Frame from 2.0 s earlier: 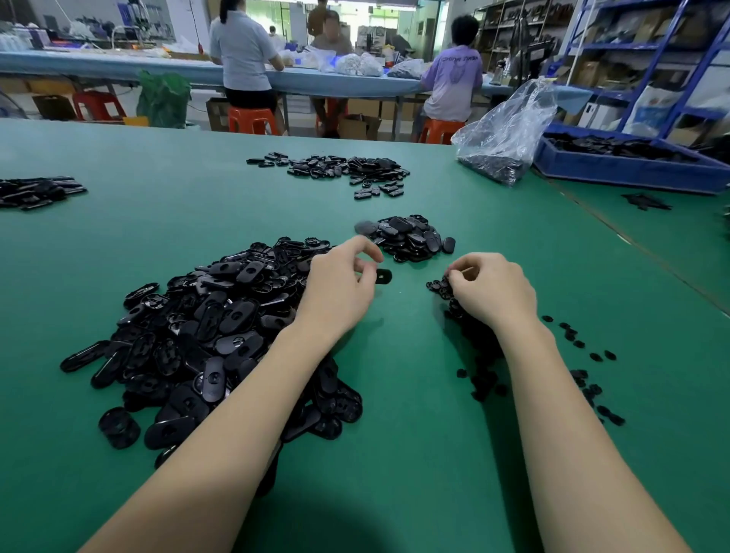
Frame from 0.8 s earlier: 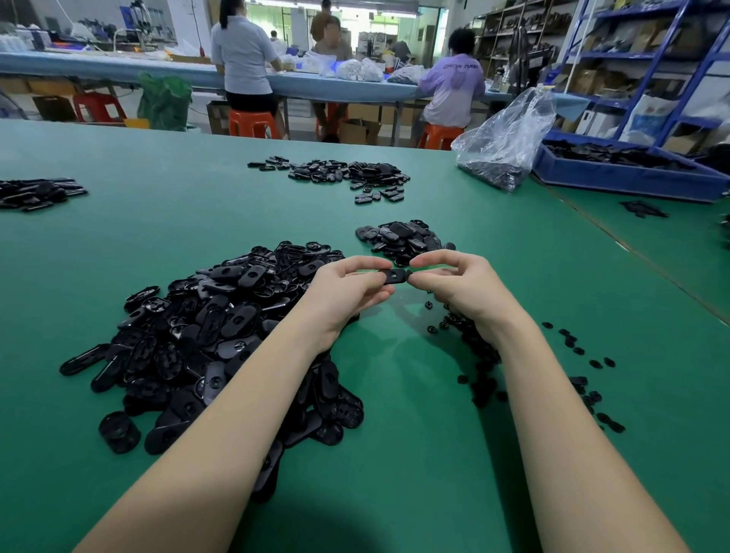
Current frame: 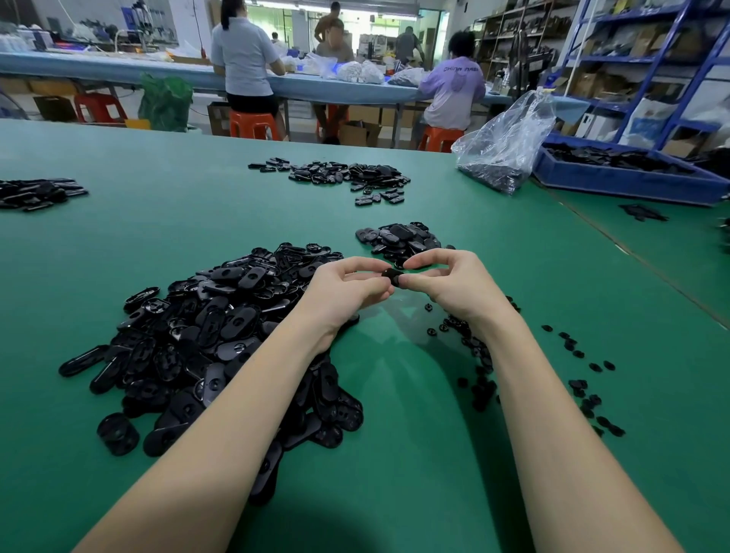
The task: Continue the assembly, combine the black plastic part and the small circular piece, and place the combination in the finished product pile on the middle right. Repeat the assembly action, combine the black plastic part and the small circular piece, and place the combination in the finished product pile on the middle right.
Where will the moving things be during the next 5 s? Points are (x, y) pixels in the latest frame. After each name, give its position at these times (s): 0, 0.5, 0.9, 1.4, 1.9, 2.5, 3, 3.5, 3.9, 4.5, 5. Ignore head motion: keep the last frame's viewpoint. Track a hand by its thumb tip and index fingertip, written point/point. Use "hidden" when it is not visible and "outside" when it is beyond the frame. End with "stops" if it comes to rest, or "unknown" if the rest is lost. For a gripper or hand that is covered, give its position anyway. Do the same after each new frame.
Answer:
black oval plastic part: (394, 276) (389, 279) (386, 279) (384, 283) (381, 277) (416, 244) hidden hidden hidden hidden hidden
black oval plastic part: hidden hidden hidden hidden hidden hidden hidden hidden (384, 298) (391, 274) (395, 271)
left hand: (387, 288)/(390, 273) (383, 281)/(387, 268) (387, 287)/(385, 275) (388, 291)/(384, 281) (374, 283)/(374, 271) (372, 272)/(378, 273) (365, 274)/(378, 275) (348, 311)/(367, 302) (385, 284)/(392, 277) (381, 277)/(381, 277) (392, 276)/(389, 273)
right hand: (395, 275)/(405, 266) (392, 274)/(402, 275) (391, 279)/(397, 282) (391, 287)/(400, 290) (387, 285)/(389, 271) (423, 237)/(430, 239) (427, 248)/(430, 248) (436, 293)/(435, 301) (423, 329)/(435, 314) (420, 278)/(411, 274) (406, 265)/(407, 256)

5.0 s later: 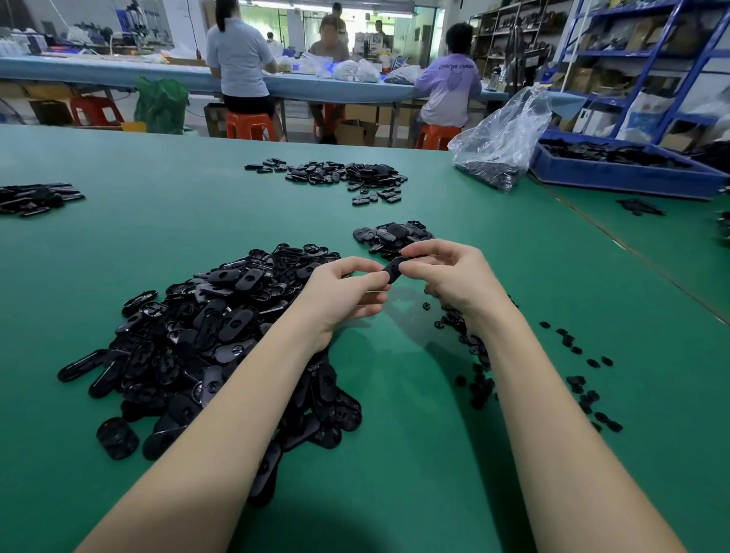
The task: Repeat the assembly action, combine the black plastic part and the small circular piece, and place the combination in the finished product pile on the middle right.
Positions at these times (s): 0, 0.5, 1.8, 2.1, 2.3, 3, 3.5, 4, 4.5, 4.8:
black oval plastic part: (392, 270) (395, 273) (379, 283) (381, 284) (380, 287) (371, 283) (414, 247) (412, 235) hidden hidden
left hand: (389, 276)/(386, 273) (390, 275)/(388, 272) (382, 290)/(388, 285) (382, 293)/(390, 289) (383, 296)/(388, 293) (373, 289)/(372, 283) (390, 300)/(387, 302) (389, 303)/(388, 306) (374, 285)/(373, 285) (355, 293)/(328, 275)
right hand: (403, 265)/(404, 255) (399, 266)/(404, 261) (388, 289)/(396, 291) (389, 292)/(397, 293) (389, 294)/(397, 295) (380, 286)/(387, 279) (418, 251)/(422, 244) (414, 234)/(421, 233) (418, 264)/(416, 260) (411, 270)/(406, 270)

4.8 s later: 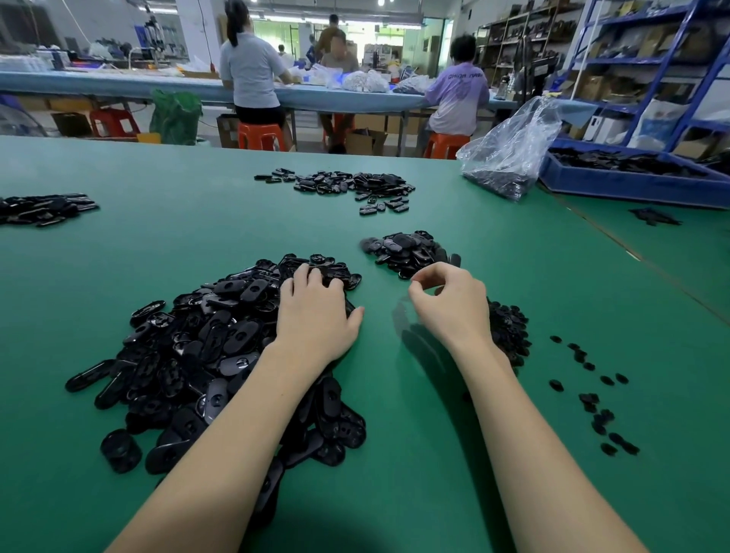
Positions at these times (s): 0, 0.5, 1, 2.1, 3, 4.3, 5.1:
black oval plastic part: hidden hidden hidden (387, 293) (390, 283) (382, 291) (404, 270)
left hand: (361, 304)/(334, 286) (347, 291)/(330, 292) (347, 290)/(332, 302) (386, 300)/(376, 286) (396, 295)/(388, 273) (385, 302)/(381, 288) (370, 281)/(370, 273)
right hand: (417, 281)/(412, 282) (401, 290)/(396, 293) (400, 288)/(395, 292) (418, 301)/(419, 299) (402, 282)/(402, 280) (389, 298)/(398, 297) (411, 276)/(416, 268)

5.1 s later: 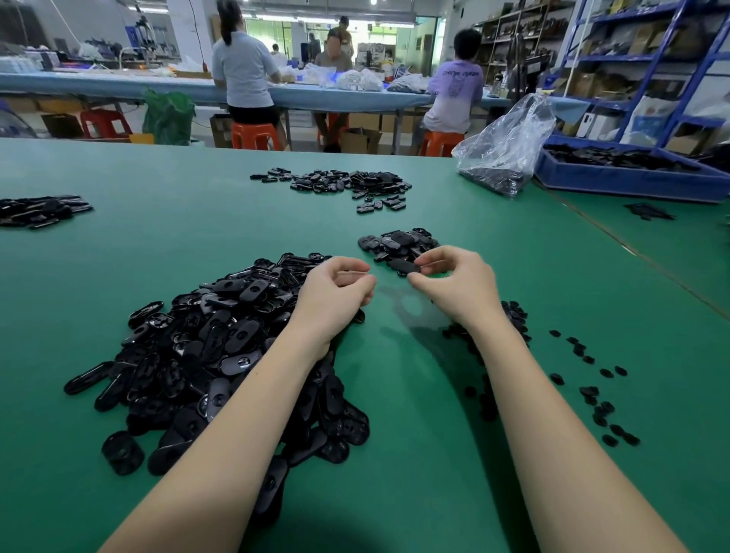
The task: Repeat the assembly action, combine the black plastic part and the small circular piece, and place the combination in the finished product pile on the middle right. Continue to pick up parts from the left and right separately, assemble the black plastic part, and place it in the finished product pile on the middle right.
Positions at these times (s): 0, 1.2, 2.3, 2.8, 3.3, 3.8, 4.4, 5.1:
left hand: (370, 279)/(369, 271) (358, 304)/(356, 290) (380, 296)/(380, 272) (378, 292)/(378, 271) (381, 294)/(387, 274) (385, 295)/(385, 273) (381, 301)/(380, 288) (379, 291)/(377, 278)
right hand: (411, 273)/(416, 265) (428, 286)/(424, 290) (421, 260)/(413, 271) (391, 284)/(395, 281) (392, 286)/(394, 282) (391, 283)/(400, 285) (388, 295)/(395, 295) (385, 289)/(395, 286)

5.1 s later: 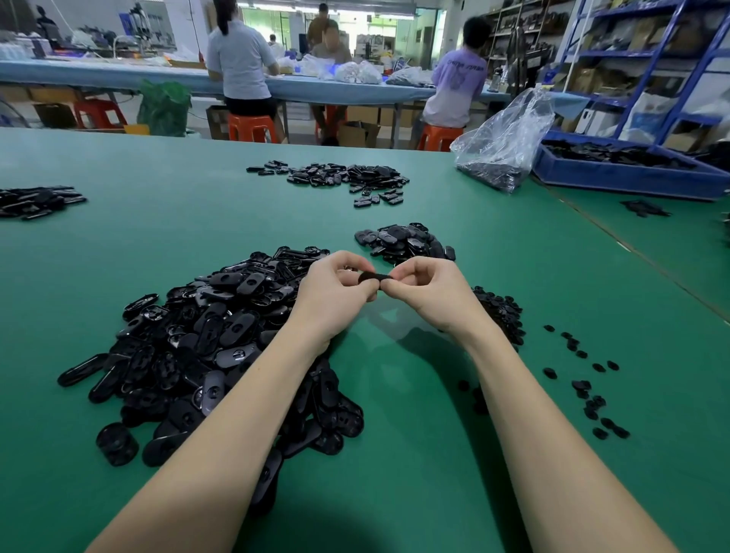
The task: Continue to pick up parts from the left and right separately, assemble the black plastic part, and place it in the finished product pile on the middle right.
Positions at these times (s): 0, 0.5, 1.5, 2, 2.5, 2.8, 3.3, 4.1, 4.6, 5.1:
black oval plastic part: (374, 277) (408, 261) hidden hidden hidden hidden hidden hidden hidden hidden
black oval plastic part: hidden hidden hidden (362, 269) (376, 273) (377, 274) (387, 273) (385, 275) (386, 280) (378, 277)
left hand: (375, 285)/(373, 272) (359, 269)/(361, 263) (372, 290)/(366, 282) (369, 292)/(363, 274) (371, 281)/(364, 266) (376, 286)/(372, 270) (381, 291)/(383, 273) (382, 289)/(383, 274) (377, 293)/(385, 279) (379, 286)/(382, 276)
right hand: (381, 283)/(391, 280) (413, 260)/(419, 259) (422, 275)/(418, 273) (456, 281)/(442, 277) (442, 294)/(432, 293) (404, 278)/(406, 274) (394, 278)/(400, 272) (391, 273)/(394, 272) (383, 281)/(395, 279) (382, 281)/(392, 282)

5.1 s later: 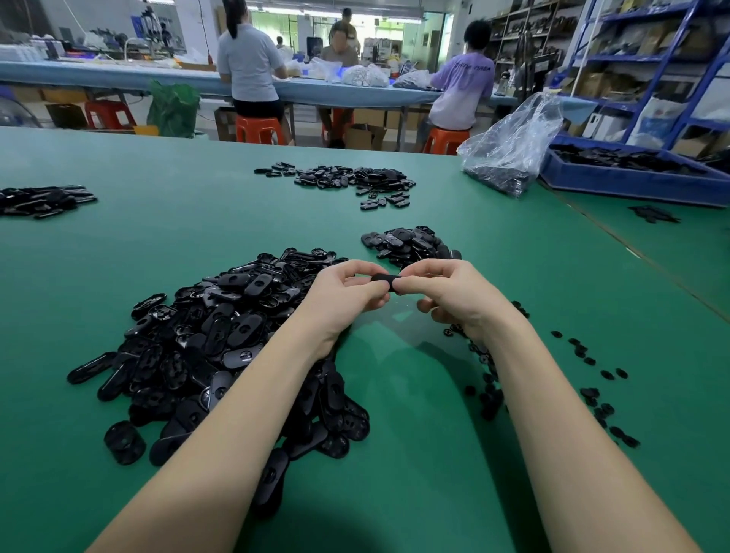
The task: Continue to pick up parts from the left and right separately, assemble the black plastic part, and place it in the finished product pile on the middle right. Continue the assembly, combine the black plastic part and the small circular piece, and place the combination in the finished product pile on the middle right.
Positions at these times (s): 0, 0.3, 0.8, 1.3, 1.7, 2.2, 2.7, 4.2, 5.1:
black oval plastic part: (386, 280) (384, 279) (385, 284) (410, 260) (423, 238) hidden hidden hidden hidden
left hand: (386, 289)/(389, 279) (386, 289)/(387, 278) (386, 292)/(385, 286) (373, 272)/(370, 267) (334, 271)/(356, 265) (338, 271)/(354, 272) (345, 303)/(357, 292) (393, 291)/(396, 273) (392, 296)/(401, 279)
right hand: (389, 284)/(399, 285) (393, 285)/(402, 284) (392, 287)/(402, 287) (414, 263)/(423, 265) (423, 235)/(431, 236) (415, 279)/(413, 283) (426, 291)/(420, 299) (412, 278)/(410, 275) (401, 287)/(411, 283)

